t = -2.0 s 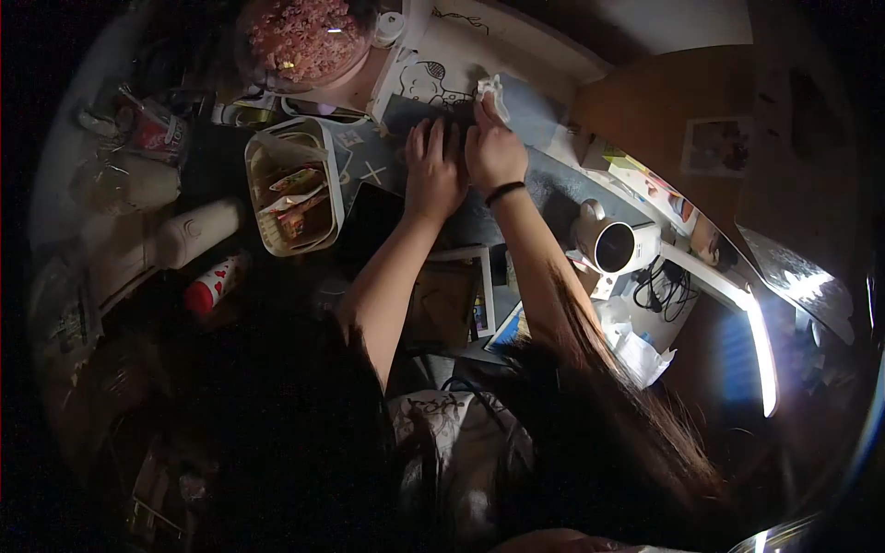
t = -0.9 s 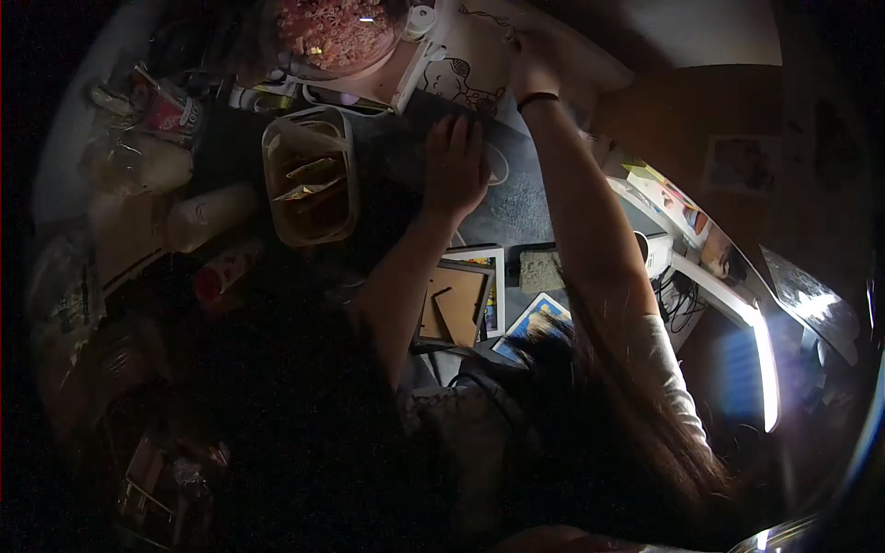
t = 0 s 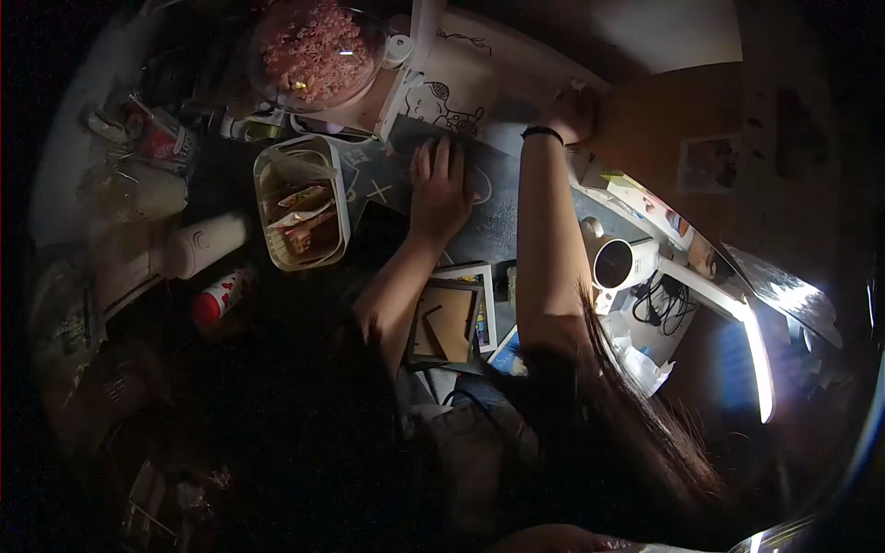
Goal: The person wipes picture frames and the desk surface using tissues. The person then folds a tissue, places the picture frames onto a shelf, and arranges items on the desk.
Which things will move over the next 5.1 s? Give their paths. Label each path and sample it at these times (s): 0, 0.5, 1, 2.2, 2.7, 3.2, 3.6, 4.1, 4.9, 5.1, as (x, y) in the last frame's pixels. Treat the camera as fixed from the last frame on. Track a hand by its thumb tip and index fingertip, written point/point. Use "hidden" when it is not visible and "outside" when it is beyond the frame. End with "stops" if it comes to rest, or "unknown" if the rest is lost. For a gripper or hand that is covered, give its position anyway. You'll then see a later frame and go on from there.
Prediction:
crumpled white wipe: (577, 87) (559, 67) (531, 38) (452, 25) (576, 78) (488, 31) (482, 100) (544, 90) (418, 77) (414, 85)
right hand: (577, 93)/(577, 84) (486, 51)/(485, 55) (541, 43)/(537, 41) (466, 27)/(467, 17) (572, 75)/(576, 67) (487, 33)/(494, 22) (498, 99)/(497, 91) (544, 91)/(548, 85) (429, 91)/(425, 90) (421, 108)/(418, 109)

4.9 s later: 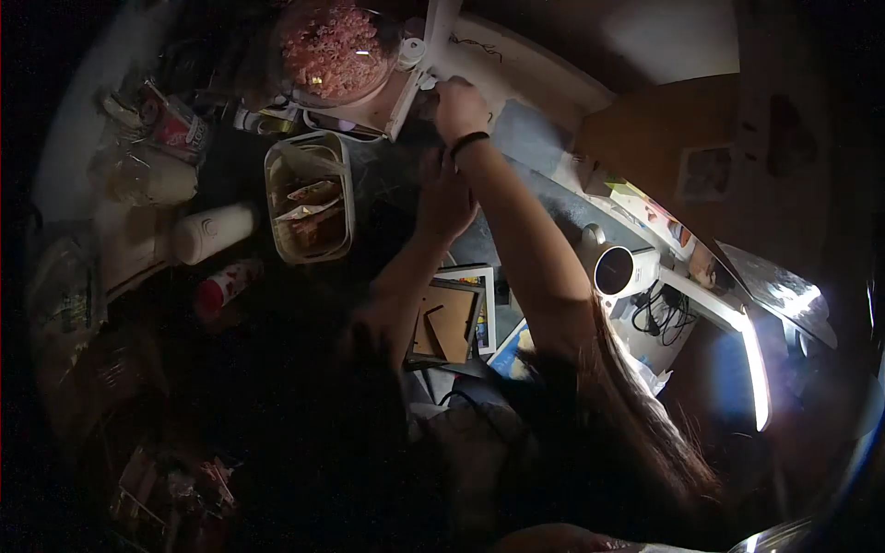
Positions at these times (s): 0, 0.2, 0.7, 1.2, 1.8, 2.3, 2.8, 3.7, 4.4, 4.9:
crumpled white wipe: (430, 80) (426, 88) (555, 101) (534, 203) (549, 420) hidden hidden hidden hidden hidden
white tissue sheet: (620, 379) (620, 379) (620, 379) (620, 379) (620, 379) (620, 379) (620, 379) (620, 379) (607, 369) (474, 443)
left hand: (474, 179)/(469, 151) (477, 188)/(473, 160) (471, 179)/(466, 152) (478, 185)/(473, 155) (509, 300)/(515, 283) (531, 438)/(535, 434) (496, 395)/(495, 389) (538, 431)/(535, 424) (424, 421)/(434, 418) (396, 371)/(436, 382)
right hand: (441, 94)/(437, 93) (432, 111)/(429, 111) (562, 101)/(560, 106) (531, 211)/(530, 211) (542, 427)/(544, 420) (509, 400)/(508, 400) (500, 371)/(502, 370) (532, 414)/(532, 409) (635, 382)/(632, 376) (492, 455)/(495, 452)

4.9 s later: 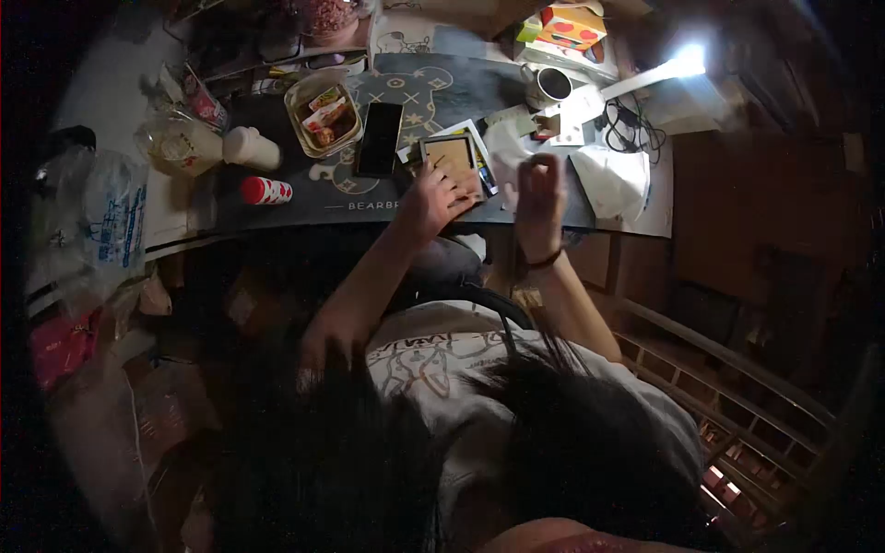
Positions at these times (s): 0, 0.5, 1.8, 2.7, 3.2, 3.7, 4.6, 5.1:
white tissue sheet: (509, 152) (427, 168) (457, 172) (445, 168) (445, 173) (431, 165) (416, 210) (431, 183)
white tissue sheet: (613, 182) (613, 182) (635, 182) (468, 173) hidden hidden hidden hidden
left hand: (432, 162)/(466, 165) (379, 126)/(410, 136) (434, 145)/(439, 146) (427, 153)/(442, 151) (431, 160)/(436, 152) (423, 157)/(425, 149) (410, 166)/(417, 164) (401, 125)/(422, 152)
right hand: (530, 164)/(531, 162) (460, 134)/(458, 139) (676, 179)/(679, 178) (492, 168)/(495, 168) (493, 163)/(479, 150) (469, 178)/(474, 166) (440, 190)/(435, 179) (454, 165)/(467, 173)

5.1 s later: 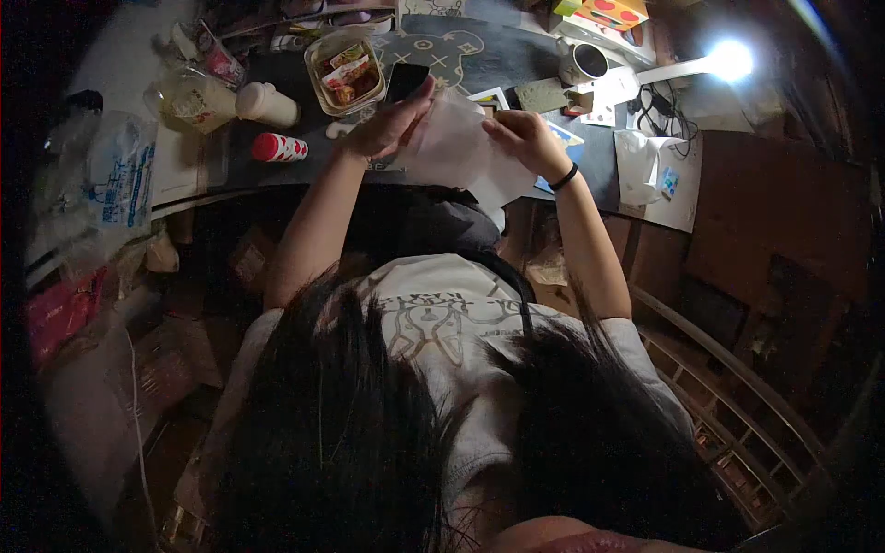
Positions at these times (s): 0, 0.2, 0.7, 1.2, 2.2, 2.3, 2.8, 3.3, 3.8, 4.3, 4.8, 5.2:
white tissue sheet: (460, 145) (468, 139) (481, 139) (465, 123) outside outside outside outside (510, 15) (530, 23) (498, 12) (524, 24)
left hand: (432, 80)/(453, 111) (441, 88)/(463, 103) (474, 130)/(477, 115) (472, 109)/(473, 105) (354, 142)/(349, 140) (353, 143)/(351, 142) (346, 144)/(353, 147) (347, 149)/(354, 152) (348, 138)/(357, 144) (342, 159)/(352, 161) (348, 136)/(356, 144) (347, 143)/(354, 149)
right hand: (487, 127)/(499, 138) (495, 118)/(500, 138) (512, 109)/(508, 127) (535, 118)/(527, 105) (483, 0)/outside outside outside (427, 1)/outside (474, 15)/(497, 1) (497, 11)/(527, 13) (457, 15)/(491, 2) (484, 23)/(521, 15)

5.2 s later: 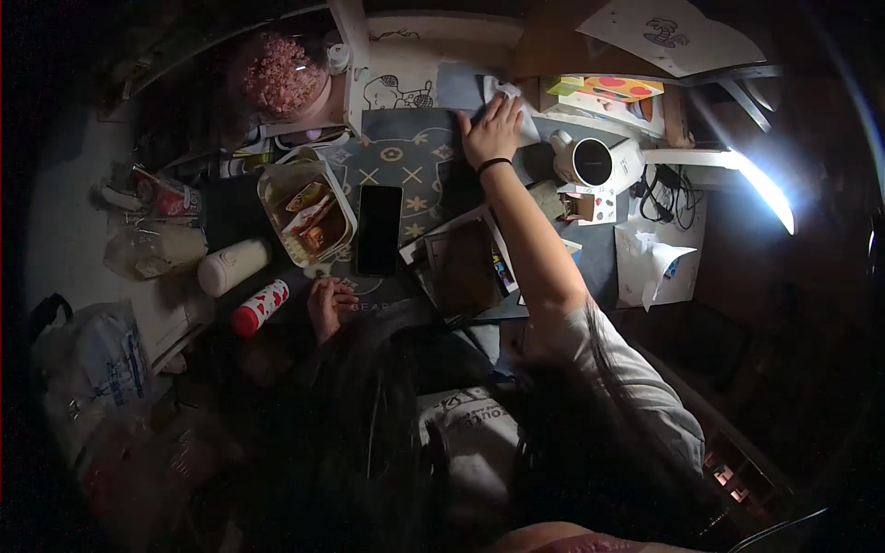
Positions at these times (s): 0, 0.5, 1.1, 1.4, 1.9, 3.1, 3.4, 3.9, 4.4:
white tissue sheet: (509, 109) (478, 91) (474, 76) (476, 89) (460, 87) (471, 77) (468, 68) (455, 75) (443, 77)
right hand: (461, 113)/(505, 95) (438, 94)/(478, 80) (454, 102)/(466, 88) (473, 98)/(474, 88) (461, 88)/(463, 87) (467, 72)/(475, 65) (468, 73)/(469, 61) (446, 75)/(454, 66) (439, 85)/(447, 72)

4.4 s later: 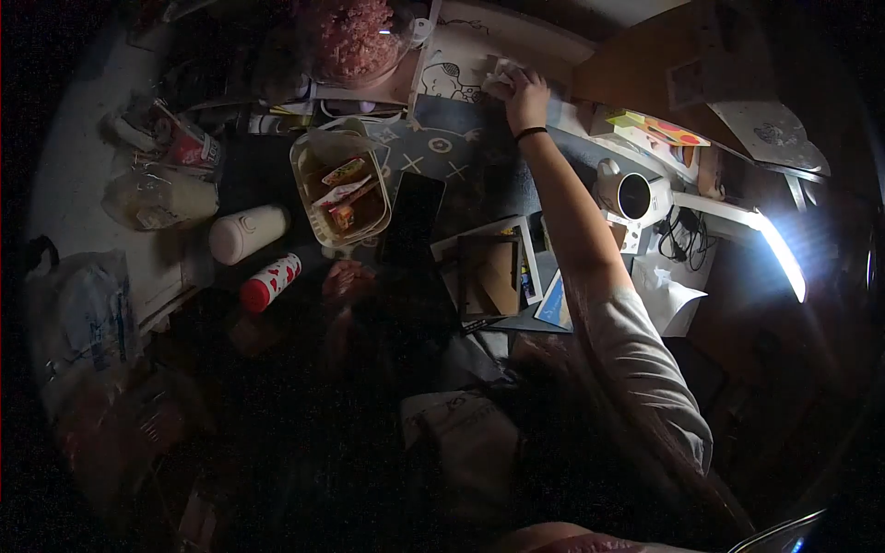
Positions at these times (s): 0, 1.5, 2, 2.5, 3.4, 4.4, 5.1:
white tissue sheet: (505, 79) (441, 80) (563, 103) (445, 89) hidden hidden hidden
left hand: (344, 270)/(359, 262) (351, 272)/(364, 264) (351, 269)/(359, 264) (351, 271)/(360, 264) (346, 293)/(346, 285) (355, 382)/(346, 367) (443, 297)/(437, 286)
right hand: (499, 86)/(510, 76) (444, 95)/(441, 78) (548, 110)/(555, 104) (453, 96)/(461, 79) (590, 358)/(590, 358) (569, 340)/(570, 332) (527, 333)/(532, 325)

